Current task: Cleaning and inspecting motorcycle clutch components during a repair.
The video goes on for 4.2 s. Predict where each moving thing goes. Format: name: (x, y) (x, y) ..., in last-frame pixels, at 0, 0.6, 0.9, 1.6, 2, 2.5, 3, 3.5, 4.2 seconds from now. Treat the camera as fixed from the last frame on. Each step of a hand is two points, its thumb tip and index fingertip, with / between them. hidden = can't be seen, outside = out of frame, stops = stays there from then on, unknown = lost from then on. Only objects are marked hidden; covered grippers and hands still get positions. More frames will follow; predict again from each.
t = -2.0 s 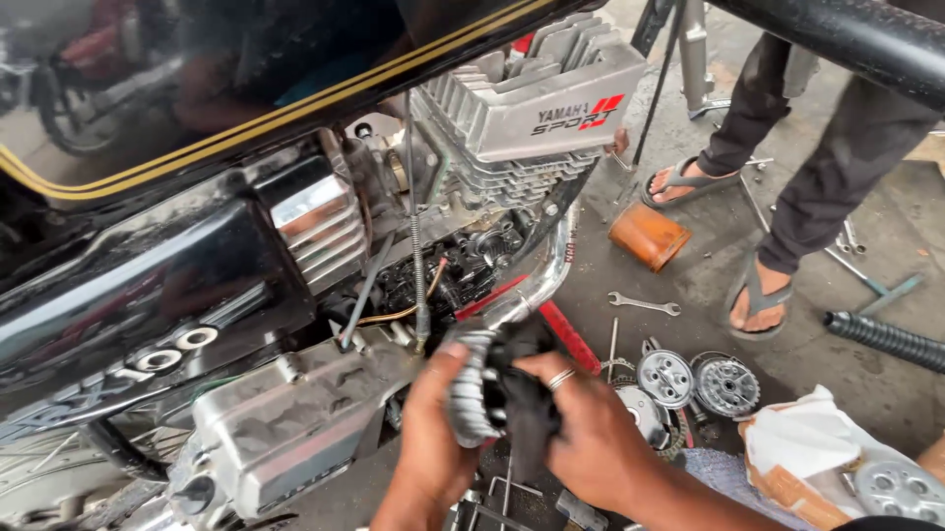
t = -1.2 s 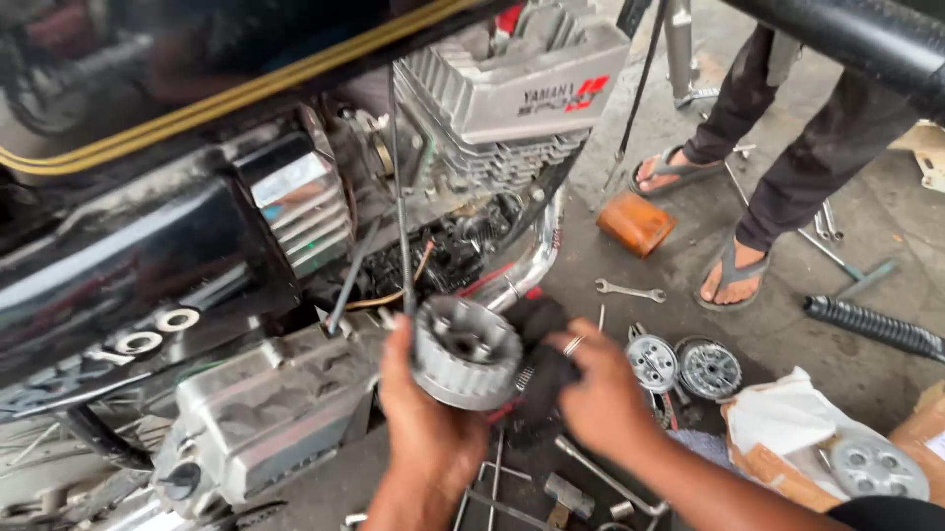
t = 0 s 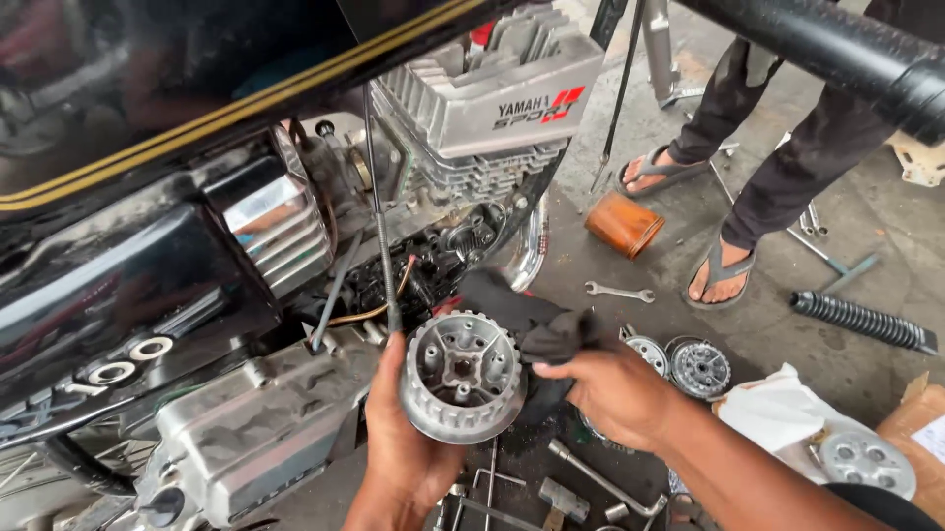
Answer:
silver splined clutch hub: (461, 376) (518, 414) (496, 401) (440, 344) (459, 344) (446, 320) (451, 343) (418, 327) (439, 361)
black cleaning rag: (534, 332) (482, 355) (466, 334) (565, 299) (507, 312) (504, 314) (501, 316) (560, 369) (486, 356)
left hand: (390, 333)/(455, 316) (516, 387)/(500, 347) (510, 371)/(484, 347) (405, 324)/(422, 307) (403, 314)/(434, 312) (381, 294)/(423, 289) (399, 307)/(425, 311) (381, 310)/(399, 302) (409, 320)/(448, 306)
right hand: (546, 355)/(525, 329) (521, 384)/(495, 340) (497, 358)/(489, 337) (581, 289)/(573, 275) (520, 332)/(496, 298) (533, 388)/(522, 376) (523, 364)/(504, 328) (562, 347)/(543, 333) (516, 403)/(485, 363)

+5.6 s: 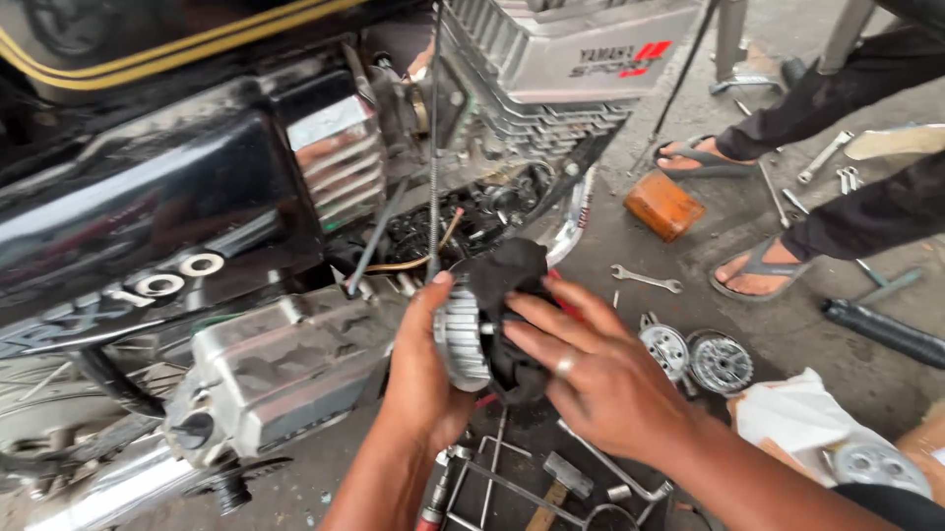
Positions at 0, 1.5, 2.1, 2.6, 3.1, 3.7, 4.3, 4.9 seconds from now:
silver splined clutch hub: (467, 333) (514, 379) (499, 346) (522, 357) (497, 335) (481, 337) (492, 348) (486, 345)
black cleaning rag: (514, 310) (530, 335) (591, 280) (582, 276) (551, 324) (559, 361) (550, 383) (541, 357)
left hand: (447, 279)/(493, 282) (507, 304)/(542, 316) (457, 290)/(514, 310) (479, 298)/(537, 308) (459, 281)/(492, 277) (430, 279)/(481, 289) (480, 305)/(488, 294) (473, 288)/(500, 307)
right hand: (563, 374)/(520, 324) (562, 363)/(530, 324) (591, 301)/(586, 291) (575, 308)/(566, 276) (561, 343)/(553, 287) (573, 378)/(561, 338) (527, 387)/(523, 295) (532, 388)/(509, 294)

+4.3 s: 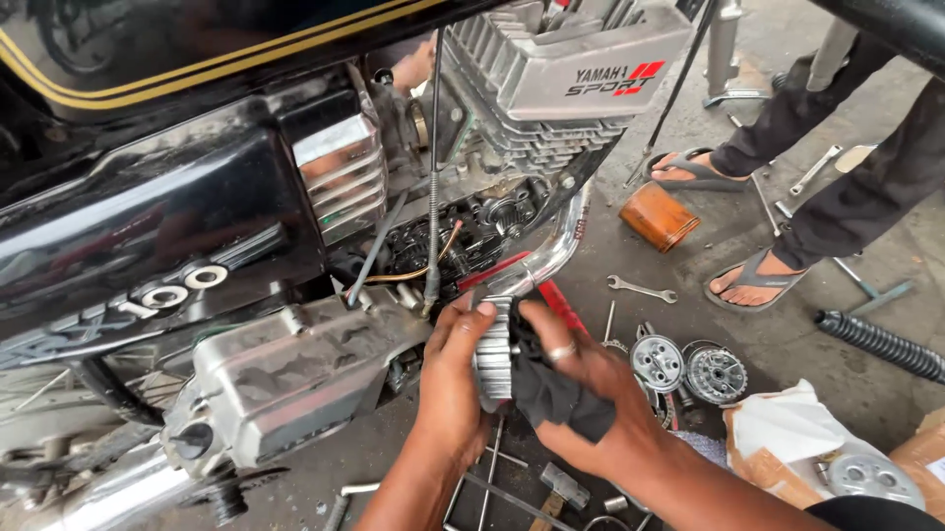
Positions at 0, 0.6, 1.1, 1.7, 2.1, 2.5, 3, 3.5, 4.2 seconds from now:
silver splined clutch hub: (496, 351) (490, 349) (469, 332) (485, 319) (514, 355) (536, 361) (507, 337) (517, 328) (529, 394)
black cleaning rag: (554, 386) (545, 360) (566, 356) (615, 279) (519, 333) (550, 310) (526, 392) (544, 368) (552, 321)
left hand: (484, 308)/(492, 297) (478, 292)/(504, 310) (444, 282)/(483, 293) (451, 271)/(480, 266) (480, 293)/(496, 281) (508, 305)/(495, 284) (481, 294)/(501, 284) (473, 285)/(482, 298) (498, 306)/(536, 283)
right hand: (531, 391)/(527, 298) (536, 392)/(513, 297) (547, 384)/(540, 323) (599, 326)/(589, 288) (519, 358)/(511, 307) (549, 296)/(540, 292) (529, 409)/(535, 367) (556, 406)/(549, 342) (557, 338)/(570, 264)

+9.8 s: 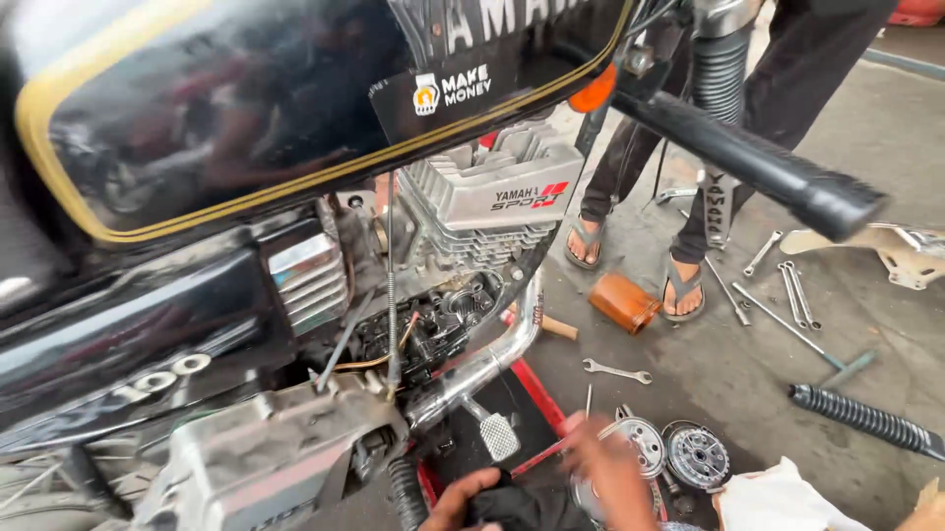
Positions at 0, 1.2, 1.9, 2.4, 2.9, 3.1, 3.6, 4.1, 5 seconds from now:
silver splined clutch hub: hidden outside (468, 503) (437, 495) (458, 468) (460, 472) (468, 483) (445, 467) (471, 450)
black cleaning rag: (520, 504) hidden (467, 453) outside (548, 405) (408, 474) (529, 403) (556, 415) (469, 402)
left hand: (497, 524)/(493, 478) (339, 489)/(411, 487) (443, 446)/(484, 447) (374, 426)/(441, 427) (397, 422)/(470, 415) outside/(398, 501) (408, 439)/(448, 419) (383, 426)/(439, 416) (436, 403)/(460, 390)
right hand: (580, 432)/(571, 428) outside (479, 478)/(468, 434) outside (579, 452)/(566, 385) outside/(393, 502) (543, 392)/(537, 386) (588, 424)/(580, 365) (484, 412)/(488, 364)

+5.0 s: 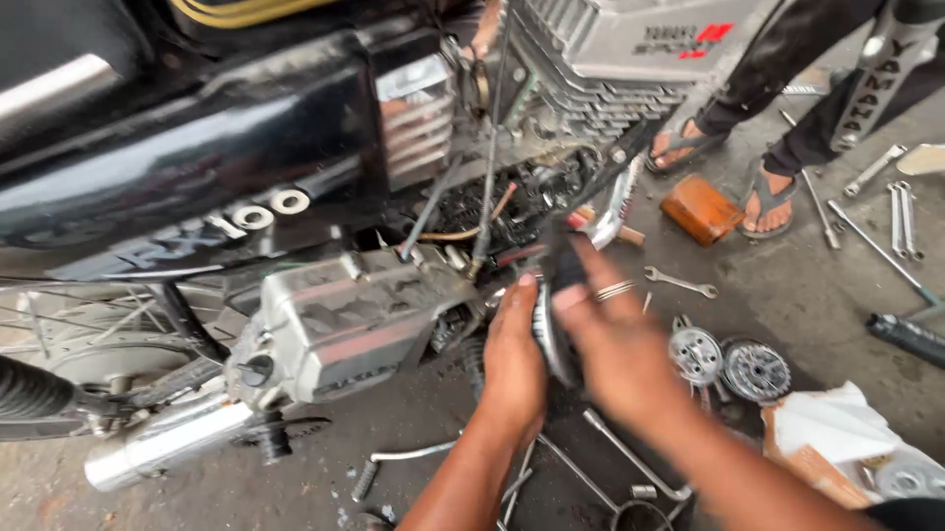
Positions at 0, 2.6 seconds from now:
silver splined clutch hub: (549, 333) (583, 282)
left hand: (519, 280)/(539, 272) (578, 288)/(537, 257)
right hand: (584, 292)/(589, 243) (588, 348)/(583, 318)

